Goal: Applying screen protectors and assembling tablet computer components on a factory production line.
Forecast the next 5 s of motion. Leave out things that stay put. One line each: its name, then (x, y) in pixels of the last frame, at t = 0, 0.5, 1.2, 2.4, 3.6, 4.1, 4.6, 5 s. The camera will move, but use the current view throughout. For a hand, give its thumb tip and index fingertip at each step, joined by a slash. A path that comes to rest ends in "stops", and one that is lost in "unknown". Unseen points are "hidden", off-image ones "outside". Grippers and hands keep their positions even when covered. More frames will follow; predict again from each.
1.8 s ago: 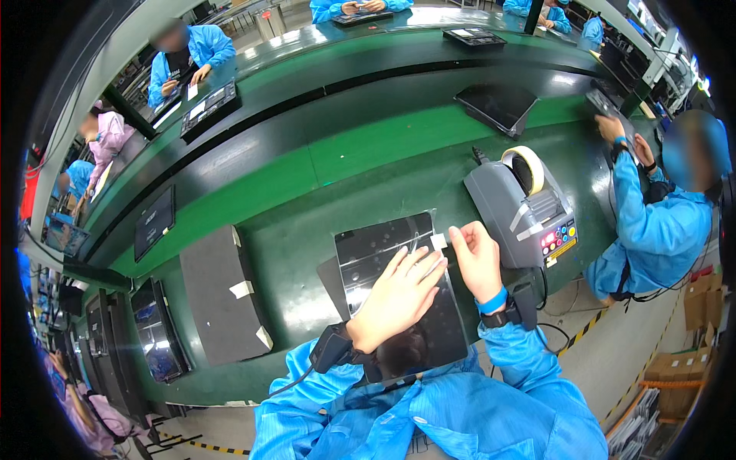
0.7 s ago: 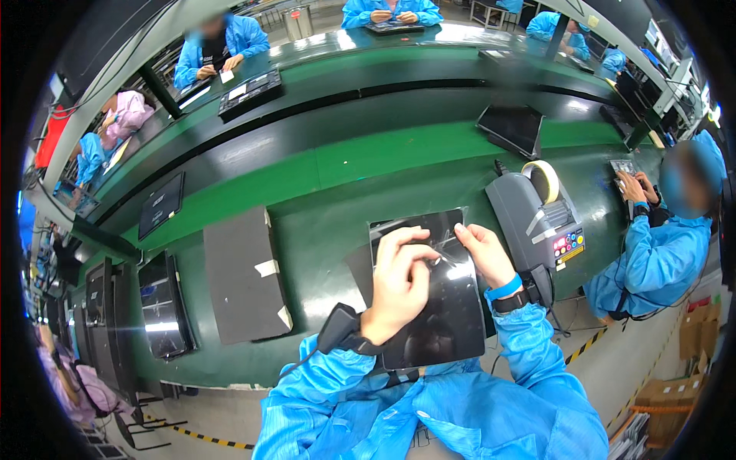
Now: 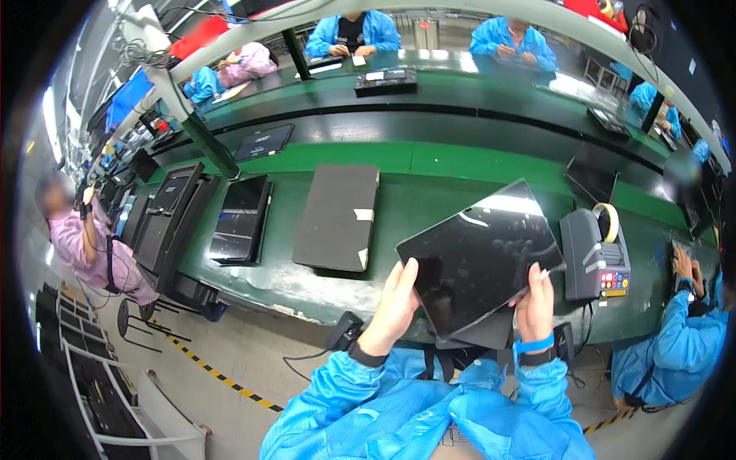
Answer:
black tablet with screen film: (481, 258) (481, 286) (483, 302) (487, 322) (480, 319) (468, 310) (396, 151) (401, 149)
small piece of masking tape: hidden hidden hidden (631, 291) (496, 258) (466, 257) (466, 257) hidden
left hand: (413, 261)/(427, 249) (423, 263)/(426, 249) (430, 251)/(432, 246) (467, 261)/(467, 245) (467, 263)/(468, 247) (426, 253)/(421, 234) (350, 102)/(350, 106) (355, 109)/(349, 113)
right hand: (536, 265)/(527, 267) (559, 312)/(553, 299) (543, 318)/(540, 308) (624, 310)/(618, 314) (497, 275)/(502, 265) (564, 303)/(567, 294) (552, 320)/(549, 323) (545, 327)/(543, 328)

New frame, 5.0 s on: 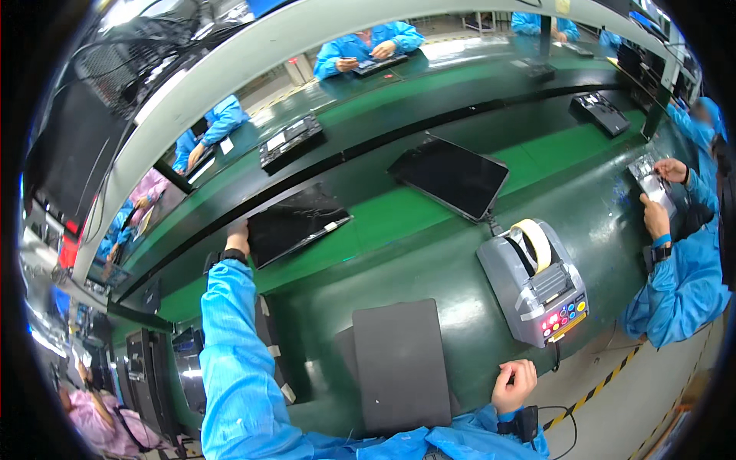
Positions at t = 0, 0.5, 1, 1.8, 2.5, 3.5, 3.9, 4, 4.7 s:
black tablet with screen film: (294, 224) (181, 314) stops
black tablet with screen film: (450, 177) (450, 177) (441, 175) (364, 316) (378, 394) (380, 347) (379, 334) (382, 334) (384, 342)
dark gray foam sheet: hidden hidden hidden hidden (332, 322) (325, 322) (320, 309) (323, 307) (320, 319)
left hand: (224, 221)/(224, 224) (375, 172)/(363, 181) (388, 158)/(393, 168) (295, 255)/(301, 241) (389, 415)/(375, 395) (343, 332)/(341, 318) (343, 329)/(335, 308) (344, 328)/(336, 308) (326, 293)/(332, 300)
right hand: (501, 368)/(499, 370) (502, 372)/(501, 373) (501, 371)/(501, 372) (503, 358)/(503, 363) (449, 321)/(438, 304) (413, 282)/(413, 287) (415, 268)/(413, 251) (420, 266)/(418, 248) (428, 269)/(419, 251)

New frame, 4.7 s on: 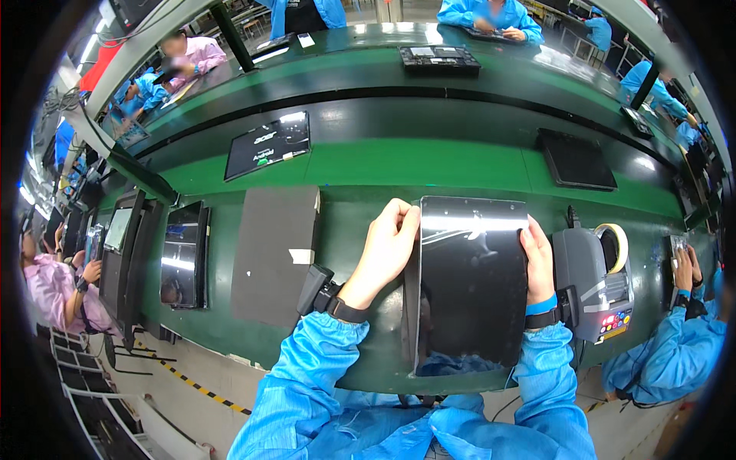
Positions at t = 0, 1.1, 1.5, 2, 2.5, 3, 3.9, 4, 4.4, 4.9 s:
black tablet with screen film: (471, 285) (465, 291) (464, 290) (464, 288) (472, 299) (475, 301) (472, 305) (473, 305) (475, 307) (479, 307)
small piece of masking tape: hidden hidden hidden hidden hidden hidden (594, 341) (595, 341) (615, 345) (533, 259)
left hand: (416, 211)/(416, 221) (420, 266)/(408, 268) (421, 276)/(407, 271) (397, 234)/(394, 232) (503, 214)/(491, 210) (500, 214)/(504, 206) (496, 213)/(490, 209) (495, 213)/(490, 210) (497, 215)/(493, 210) (500, 215)/(495, 214)
right hand: (525, 230)/(517, 211) (506, 241)/(509, 255) (502, 241)/(492, 258) (509, 239)/(496, 255) (514, 247)/(496, 257) (522, 247)/(513, 261) (605, 350)/(593, 344) (606, 348)/(593, 343) (616, 351)/(610, 352) (536, 250)/(540, 264)

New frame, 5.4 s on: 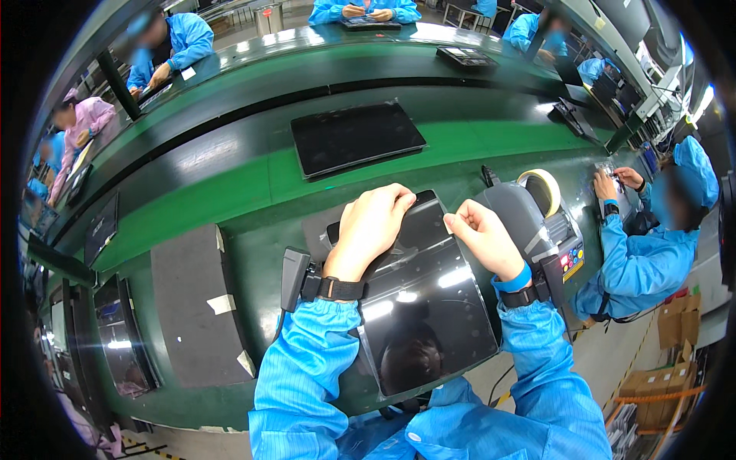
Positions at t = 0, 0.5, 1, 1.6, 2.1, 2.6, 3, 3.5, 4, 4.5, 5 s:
black tablet with screen film: (419, 296) (417, 295) (413, 296) (417, 296) (424, 299) (418, 254) (403, 314) (407, 324) (406, 329) (400, 316) (401, 317)
small piece of masking tape: (449, 224) (446, 223) (442, 225) hidden hidden hidden hidden (470, 342) stops
left hand: (411, 197)/(404, 198) (409, 198)/(403, 197) (407, 199)/(402, 198) (409, 197)/(404, 197) (410, 196)/(403, 194) (287, 299)/(275, 268) (319, 329)/(293, 308) (333, 328)/(295, 311) (331, 338)/(291, 327) (321, 332)/(287, 320) (311, 315)/(292, 302)
right hand: (447, 218)/(455, 229) (448, 217)/(444, 232) (443, 219)/(423, 224) (447, 218)/(451, 225) (434, 223)/(427, 237) (486, 222)/(466, 220) (479, 301)/(466, 296) (528, 312)/(519, 318) (539, 307)/(529, 311) (498, 303)/(486, 297) (488, 329)/(489, 290)

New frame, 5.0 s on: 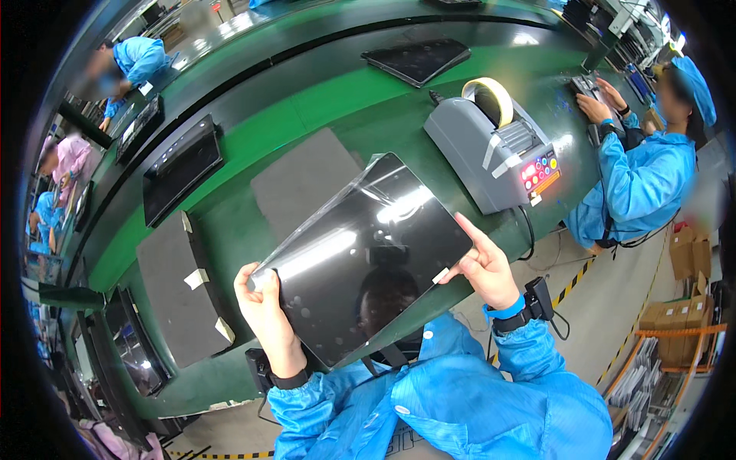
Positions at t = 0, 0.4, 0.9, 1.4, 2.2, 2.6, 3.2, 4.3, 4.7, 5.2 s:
black tablet with screen film: (359, 259) (365, 261) (354, 258) (374, 267) (394, 350) (383, 353) (378, 364) (307, 410) (135, 161) (122, 187)
small piece of masking tape: hidden hidden hidden hidden (517, 218) (388, 272) (380, 261) (110, 162) stops
left hand: (272, 272)/(255, 263) (266, 267)/(254, 258) (267, 274)/(248, 264) (285, 278)/(253, 258) (341, 317)/(326, 289) (354, 324)/(339, 295) (342, 321)/(327, 292) (255, 332)/(236, 300) (122, 164)/(125, 163) (107, 235)/(115, 245)
right hand: (460, 261)/(457, 218) (459, 260)/(456, 217) (466, 250)/(458, 214) (475, 262)/(468, 236) (529, 234)/(526, 239) (407, 321)/(415, 306) (396, 315)/(399, 305) (353, 332)/(366, 306) (486, 236)/(480, 239) (482, 238)/(478, 237)

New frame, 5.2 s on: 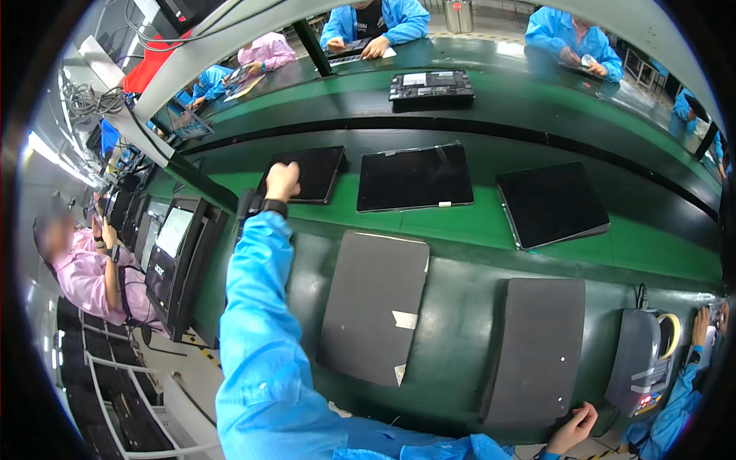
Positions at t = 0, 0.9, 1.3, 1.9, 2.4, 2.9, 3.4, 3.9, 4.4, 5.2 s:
black tablet with screen film: (308, 175) (288, 161) (376, 199) (532, 391) (545, 396) (552, 391) (546, 387) (555, 394) (541, 388) (537, 380)
small piece of masking tape: hidden hidden hidden hidden hidden hidden hidden (627, 404) (579, 339) (570, 327)
left hand: (293, 164)/(296, 179) (284, 157)/(290, 157) (359, 197)/(371, 192) (500, 419)/(496, 415) (460, 338)/(443, 334) (473, 344)/(463, 340) (547, 310)/(553, 296) (536, 304)/(540, 292) (542, 304)/(546, 292) (543, 302)/(547, 292)
right hand: (587, 408)/(585, 404) (580, 407)/(578, 406) (593, 405)/(589, 403) (581, 391)/(576, 383) (583, 404)/(592, 391) (596, 401)/(600, 389) (596, 395)/(598, 383) (633, 409)/(625, 404) (584, 334)/(590, 328) (574, 329)/(578, 327)

